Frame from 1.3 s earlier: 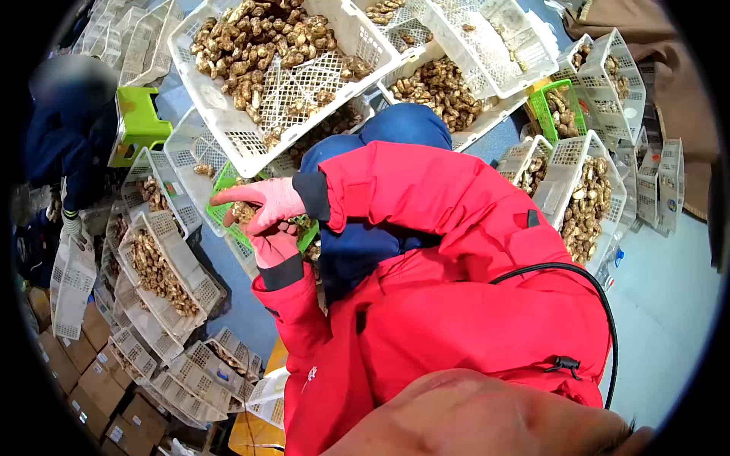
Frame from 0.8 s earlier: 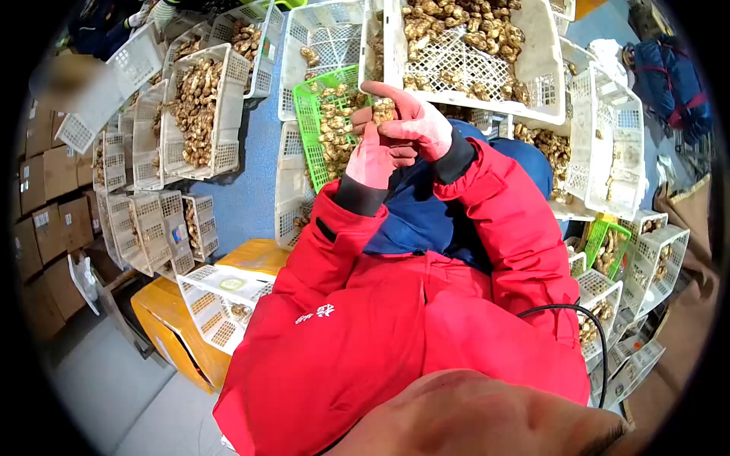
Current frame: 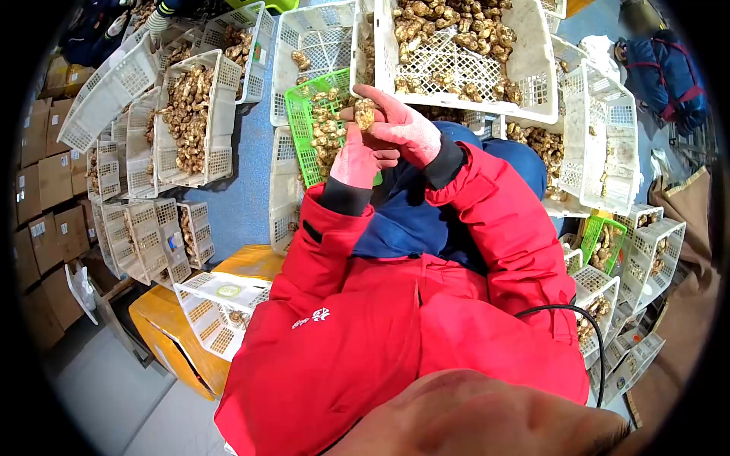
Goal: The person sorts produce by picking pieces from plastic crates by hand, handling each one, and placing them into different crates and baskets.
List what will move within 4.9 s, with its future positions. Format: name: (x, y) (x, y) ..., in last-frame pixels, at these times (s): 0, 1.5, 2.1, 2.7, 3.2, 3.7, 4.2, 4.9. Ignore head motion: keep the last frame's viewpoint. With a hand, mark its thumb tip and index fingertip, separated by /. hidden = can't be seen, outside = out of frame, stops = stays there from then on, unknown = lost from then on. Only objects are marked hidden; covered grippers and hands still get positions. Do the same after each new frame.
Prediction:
stubby brown-and-cream mushroom: (364, 114) (320, 156) (320, 154) hidden hidden hidden hidden hidden
slender brown-and-cream mushroom: hidden hidden (410, 38) (407, 37) (353, 111) (357, 110) (368, 94) (374, 122)
left hand: (348, 123)/(383, 126) (326, 170)/(328, 162) (326, 172)/(326, 163) (327, 140)/(347, 136) (343, 107)/(364, 104) (373, 121)/(348, 94) (357, 115)/(375, 112) (361, 136)/(379, 134)
right hand: (374, 123)/(360, 90) (414, 42)/(416, 43) (400, 47)/(415, 40) (422, 34)/(418, 27) (409, 81)/(396, 67) (372, 92)/(363, 78) (373, 98)/(362, 74) (382, 84)/(371, 61)

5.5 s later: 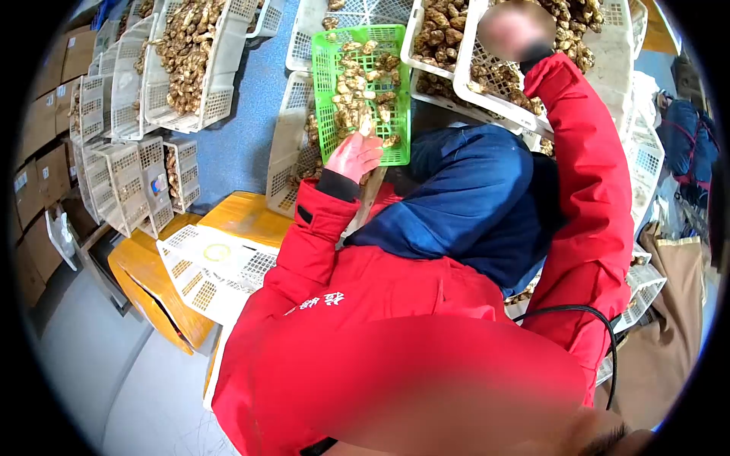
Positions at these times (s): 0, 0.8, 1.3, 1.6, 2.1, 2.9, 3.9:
mushroom with round brown cap: hidden (409, 69) (399, 76) (403, 65) (420, 22) hidden (332, 22)
left hand: (356, 133)/(370, 134) (428, 116)/(442, 112) (441, 124)/(451, 117) (452, 139)/(436, 103) (439, 137)/(434, 113) (444, 150)/(443, 128) (411, 103)/(425, 98)
right hand: (502, 30)/(503, 29) (507, 141)/(497, 109) (484, 127)/(464, 101) (473, 132)/(470, 87) (543, 136)/(542, 81) (599, 168)/(599, 109) (574, 57)/(551, 21)

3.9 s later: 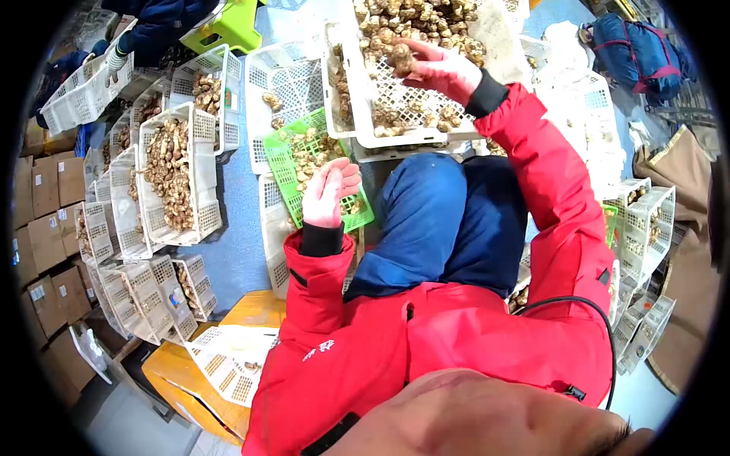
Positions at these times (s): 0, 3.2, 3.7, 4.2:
dark-capped mushroom: (400, 58) (306, 203) hidden hidden
small tan-capped mushroom: hidden (427, 127) (431, 111) (437, 112)
left hand: (330, 169)/(343, 160) (301, 217)/(310, 205) (316, 212)/(331, 206) (320, 203)/(334, 194)
right hand: (419, 65)/(398, 47) (417, 90)/(404, 75) (436, 118)/(431, 103) (456, 122)/(452, 111)

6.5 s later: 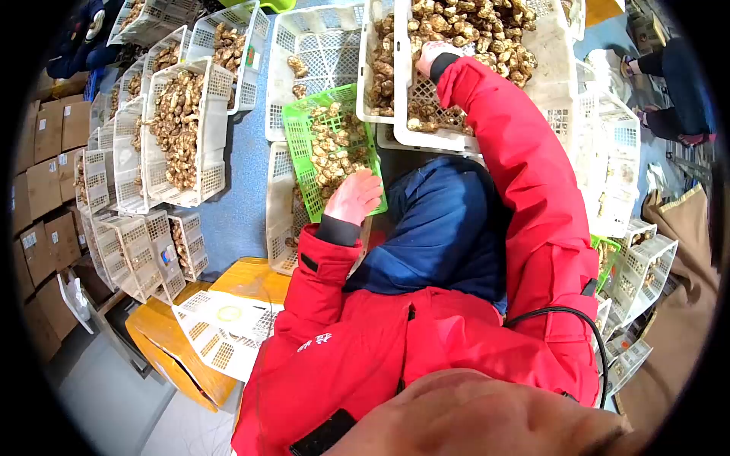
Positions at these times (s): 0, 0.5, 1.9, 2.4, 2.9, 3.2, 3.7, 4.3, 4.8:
brown-capped mushroom with pale stem: hidden (436, 61) (375, 155) (351, 167) (337, 192) (337, 192) hidden hidden hidden
long mottled brown mushroom: hidden hidden hidden hidden (442, 44) (445, 50) (432, 113) (414, 135) (360, 191)
left hand: (347, 176)/(366, 172) (359, 165)/(379, 161) (392, 176)/(382, 168) (354, 194)/(358, 191) (310, 208)/(314, 206) (319, 197)/(321, 194) (368, 188)/(355, 184) (323, 204)/(308, 196) (342, 209)/(355, 194)
right hand: (417, 60)/(430, 59) (431, 69)/(447, 57) (391, 146)/(370, 129) (429, 95)/(411, 87) (438, 53)/(454, 43) (454, 65)/(464, 48) (452, 145)/(451, 108) (441, 152)/(436, 112) (387, 185)/(361, 170)

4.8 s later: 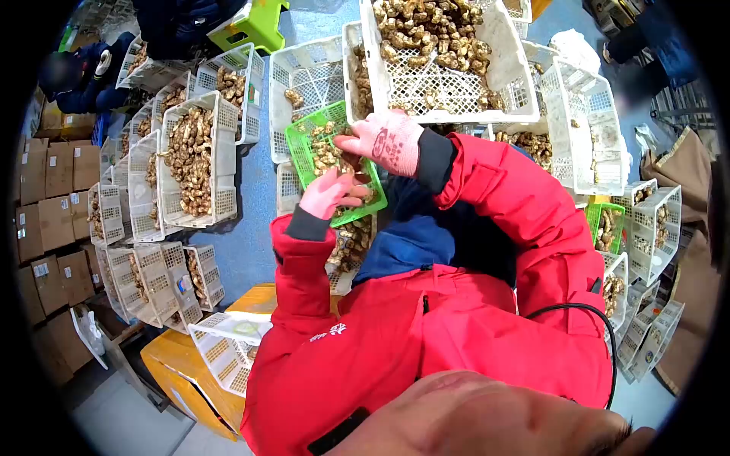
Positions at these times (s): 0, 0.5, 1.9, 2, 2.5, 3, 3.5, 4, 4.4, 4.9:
long mottled brown mushroom: (351, 157) (296, 114) hidden hidden hidden hidden (256, 101) stops
large mushroom with thick white stem: hidden (398, 46) (313, 122) (302, 123) (286, 102) (279, 95) (284, 100) (290, 106) (316, 128) (326, 130)
left hand: (339, 176)/(350, 170) (294, 123)/(303, 123) (306, 124)/(321, 120) (295, 127)/(311, 120) (293, 110)/(294, 108) (282, 104)/(267, 99) (280, 105)/(271, 101) (285, 116)/(268, 106) (311, 149)/(312, 140) (327, 154)/(329, 146)
right hand: (370, 145)/(348, 135) (407, 45)/(398, 39) (385, 92)/(377, 85) (383, 101)/(375, 95) (369, 115)/(361, 87) (362, 96)/(354, 78) (363, 92)/(354, 77) (330, 88)/(321, 62) (299, 124)/(294, 110) (312, 129)/(303, 112)

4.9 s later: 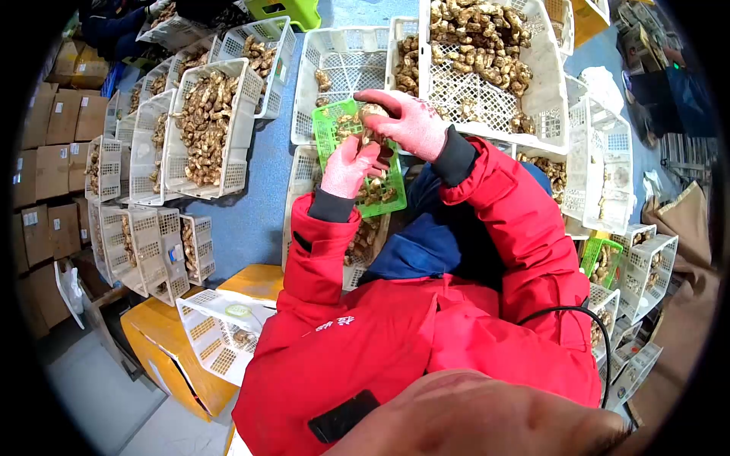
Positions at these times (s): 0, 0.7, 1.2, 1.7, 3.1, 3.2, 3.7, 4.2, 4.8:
long mottled brown mushroom: (288, 76) (288, 76) (288, 76) hidden hidden hidden (292, 80) (290, 98) hidden
large mushroom with thick white stem: (372, 122) (338, 114) (312, 81) (378, 55) stops
left hand: (375, 148)/(375, 140) (343, 129)/(347, 126) (318, 92)/(305, 90) (290, 80)/(295, 81) (300, 85)/(303, 84) (300, 84)/(304, 84) (300, 86)/(303, 85) (286, 103)/(287, 100) (283, 114)/(284, 108)
right hand: (370, 120)/(360, 99) (394, 100)/(391, 80) (410, 99)/(405, 75) (420, 99)/(419, 79) (421, 102)/(426, 84) (420, 100)/(423, 84) (415, 106)/(418, 84) (414, 101)/(411, 77) (411, 95)/(410, 74)

